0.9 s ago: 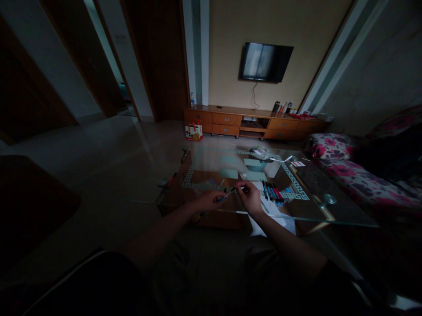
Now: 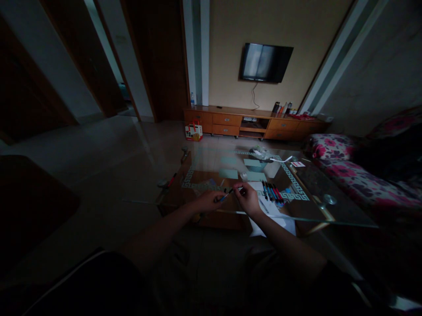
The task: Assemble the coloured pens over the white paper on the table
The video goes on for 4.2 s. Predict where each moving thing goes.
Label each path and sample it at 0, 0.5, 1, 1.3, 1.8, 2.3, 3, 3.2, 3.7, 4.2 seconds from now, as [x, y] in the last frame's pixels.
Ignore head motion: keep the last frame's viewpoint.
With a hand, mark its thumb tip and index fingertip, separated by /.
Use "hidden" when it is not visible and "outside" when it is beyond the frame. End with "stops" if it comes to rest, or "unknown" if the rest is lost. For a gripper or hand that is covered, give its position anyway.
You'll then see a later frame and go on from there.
right hand: [236, 189]/[235, 188] [233, 194]/[230, 190] [232, 194]/[230, 191] [231, 193]/[230, 193] [231, 192]/[233, 200] [230, 198]/[229, 198] [228, 199]/[229, 202] stops

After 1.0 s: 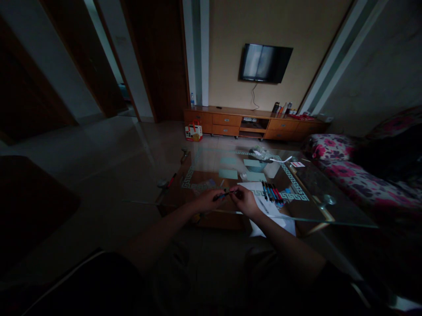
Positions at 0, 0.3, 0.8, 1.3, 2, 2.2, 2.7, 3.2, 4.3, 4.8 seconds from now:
blue pen: [222, 196] [221, 195] [220, 196] [220, 198] [220, 199] [220, 199] [220, 199] [219, 199] [214, 189] [214, 189]
black pen grip sleeve: [228, 193] [227, 194] hidden hidden hidden hidden hidden hidden [218, 184] [218, 184]
left hand: [224, 200]/[226, 199] [224, 199]/[226, 198] [225, 200]/[224, 200] [222, 201]/[223, 201] [223, 202]/[224, 202] [223, 202]/[224, 202] [223, 203]/[223, 204] [223, 203]/[222, 204] [218, 193]/[216, 193] [218, 193]/[216, 194]
right hand: [232, 194]/[230, 192] [231, 193]/[230, 194] [231, 193]/[233, 200] [229, 198]/[229, 198] [228, 199]/[229, 202] [227, 201]/[228, 201] [228, 201]/[228, 202] [226, 201]/[228, 202] [227, 198]/[226, 190] [224, 203]/[223, 190]

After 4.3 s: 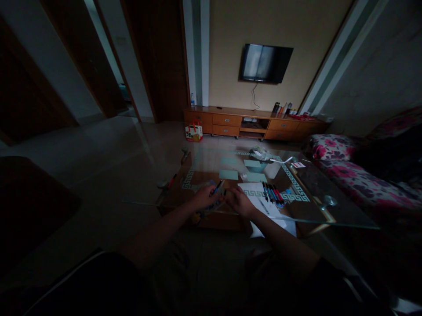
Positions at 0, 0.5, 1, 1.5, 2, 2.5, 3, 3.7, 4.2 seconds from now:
blue pen: [214, 190] [215, 190] [217, 192] [220, 197] stops
black pen grip sleeve: [218, 185] [219, 185] [221, 188] [225, 194] [226, 195] [226, 195] hidden hidden hidden
small black pen end piece: [225, 192] [227, 191] [230, 190] [234, 189] [232, 191] [232, 192] [230, 195] hidden hidden
left hand: [218, 194]/[217, 194] [218, 194]/[216, 195] [221, 198]/[218, 198] [223, 203]/[220, 204] [224, 204]/[220, 205] [224, 204]/[220, 205] [223, 202]/[221, 203] [222, 202]/[224, 202] [225, 202]/[227, 202]
right hand: [228, 200]/[227, 191] [225, 204]/[223, 191] [232, 194]/[229, 188] [238, 187]/[238, 186] [235, 189]/[235, 188] [234, 190]/[235, 189] [232, 194]/[232, 190] [229, 198]/[227, 194] [231, 194]/[229, 191]

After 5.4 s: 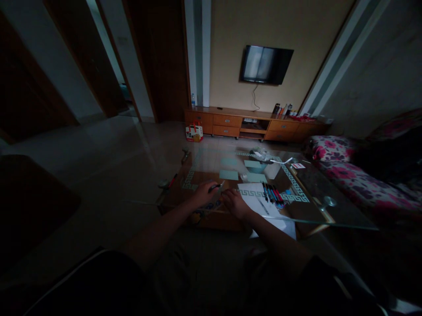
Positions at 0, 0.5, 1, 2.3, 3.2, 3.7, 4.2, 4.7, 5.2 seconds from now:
blue pen: [214, 188] [214, 186] [213, 190] [217, 195] stops
left hand: [218, 189]/[220, 186] [216, 188]/[217, 189] [216, 192]/[216, 193] [218, 198]/[219, 198] [218, 200]/[219, 199] [219, 200]/[221, 200] [219, 200]/[222, 197] stops
right hand: [225, 201]/[222, 193] [222, 204]/[219, 194] [229, 199]/[224, 196] [230, 193]/[229, 192] [228, 197]/[227, 196] [227, 198]/[226, 198] [227, 196]/[227, 202] [228, 196]/[228, 194] [229, 196]/[228, 196]

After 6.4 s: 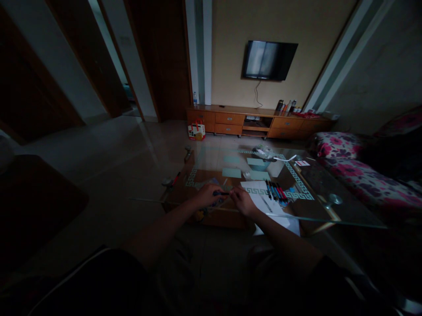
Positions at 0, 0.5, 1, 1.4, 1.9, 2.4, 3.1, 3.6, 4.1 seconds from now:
blue pen: [222, 193] [223, 194] [224, 191] [226, 189] [229, 194] [229, 196] [229, 198] [229, 198] [230, 195]
left hand: [222, 197]/[224, 194] [222, 197]/[226, 194] [223, 196]/[226, 192] [221, 194]/[222, 194] [224, 207]/[229, 198] [223, 211]/[228, 201] [225, 214]/[225, 205] [225, 214]/[225, 206] [227, 216]/[228, 201]
right hand: [231, 191]/[232, 199] [230, 191]/[232, 201] [233, 188]/[232, 195] [240, 183]/[238, 188] [236, 186]/[236, 192] [234, 188]/[235, 193] [232, 190]/[232, 196] [231, 190]/[232, 196] [232, 191]/[233, 191]

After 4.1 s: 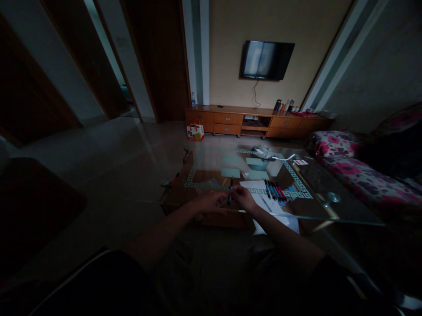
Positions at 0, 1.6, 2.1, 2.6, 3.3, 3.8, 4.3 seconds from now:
blue pen: [229, 195] hidden hidden [265, 189] stops
red and black pen: [174, 179] [177, 177] [196, 184] [220, 192] [225, 193] stops
left hand: [226, 216]/[227, 201] [182, 183]/[180, 179] unknown
right hand: [231, 191]/[232, 191] [262, 186]/[262, 188] [258, 187]/[258, 188] [238, 188]/[236, 194] [233, 191]/[234, 201] stops

